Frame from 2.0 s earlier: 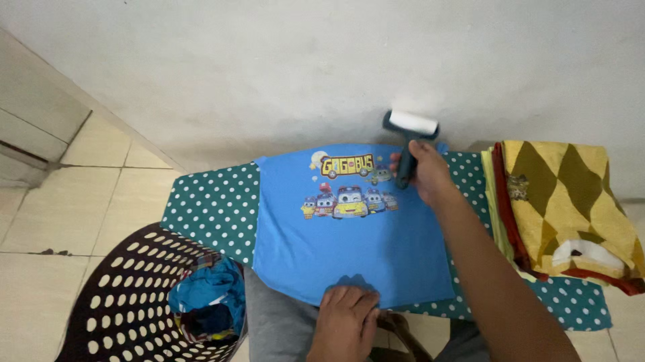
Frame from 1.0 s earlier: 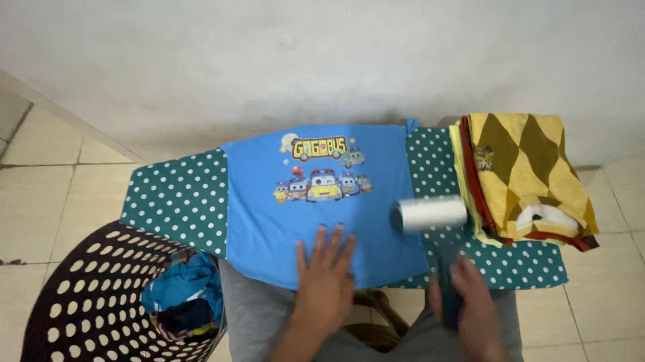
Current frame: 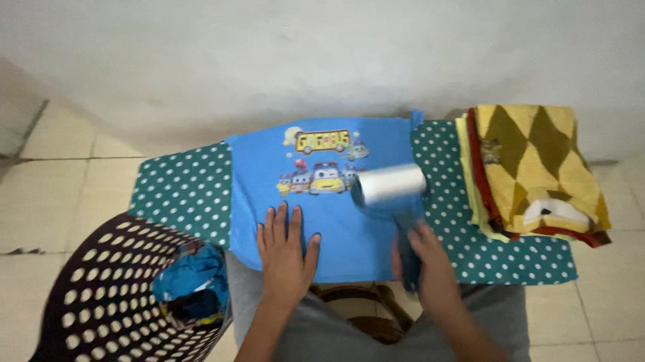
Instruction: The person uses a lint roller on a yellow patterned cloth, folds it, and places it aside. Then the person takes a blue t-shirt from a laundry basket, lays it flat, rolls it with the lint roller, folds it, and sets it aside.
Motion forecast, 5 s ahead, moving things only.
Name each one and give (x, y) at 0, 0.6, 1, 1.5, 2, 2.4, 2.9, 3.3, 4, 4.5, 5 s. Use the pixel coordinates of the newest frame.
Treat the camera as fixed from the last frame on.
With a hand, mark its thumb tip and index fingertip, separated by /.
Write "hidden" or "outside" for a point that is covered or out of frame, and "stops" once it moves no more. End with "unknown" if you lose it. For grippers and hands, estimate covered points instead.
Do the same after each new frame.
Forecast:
lint roller with dark teal handle: (394, 202) (341, 245) (351, 216) (283, 234) (258, 145) (273, 286) (465, 245) (474, 239) stops
blue t-shirt with cartoon print: (326, 199) (326, 199) (328, 199) (324, 193) (329, 197) (327, 197) (327, 197) (331, 198) (327, 193) (238, 167) (325, 204)
left hand: (317, 236)/(297, 208) (247, 245)/(218, 245) (235, 255)/(238, 265) (233, 258)/(242, 264) (239, 263)/(245, 268) (229, 265)/(240, 266) (234, 254)/(242, 248) (218, 261)/(234, 238) (242, 198)/(282, 191) (154, 35)/(179, 34) (292, 178)/(272, 163)
right hand: (417, 241)/(405, 246) (359, 277)/(352, 281) (378, 256)/(362, 258) (301, 267)/(291, 275) (272, 163)/(261, 171) (301, 321)/(297, 313) (481, 269)/(485, 251) (500, 260)/(504, 235) (331, 256)/(310, 238) (319, 280)/(300, 259) (339, 294)/(318, 301)

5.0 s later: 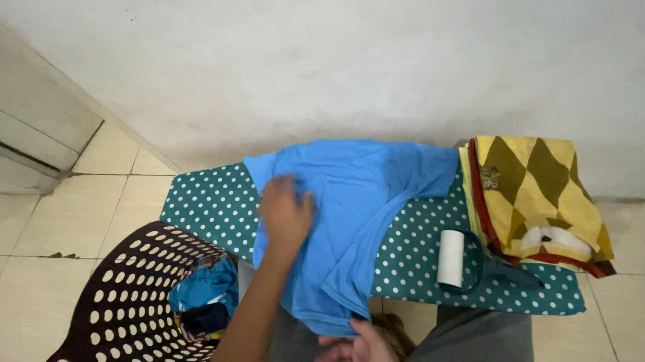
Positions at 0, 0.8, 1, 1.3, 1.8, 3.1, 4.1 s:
lint roller with dark teal handle: (470, 262) (470, 262) (470, 262) (470, 262) (470, 262) (470, 262) (486, 245)
blue t-shirt with cartoon print: (341, 221) (340, 211) (346, 215) (336, 212) (328, 209) stops
left hand: (312, 195)/(295, 180) (272, 212)/(251, 212) (280, 172)/(261, 163) (243, 187)/(208, 178) (272, 261)/(271, 261) (395, 261)/(387, 249) (384, 173)/(388, 152)
right hand: (350, 312)/(329, 318) (360, 284)/(374, 276) (356, 268)/(364, 245) (369, 273)/(374, 255) (394, 295)/(381, 269) (513, 300)/(527, 268) (489, 284)/(503, 264)

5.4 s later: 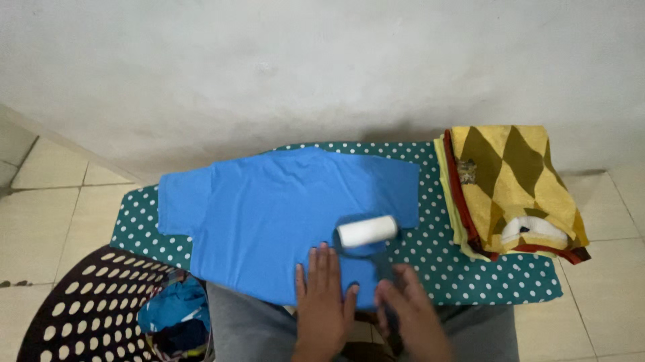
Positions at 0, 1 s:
lint roller with dark teal handle: (372, 246) (351, 279)
left hand: (353, 284)/(329, 252) (325, 291)/(297, 257)
right hand: (386, 276)/(386, 266) (352, 317)/(355, 306)

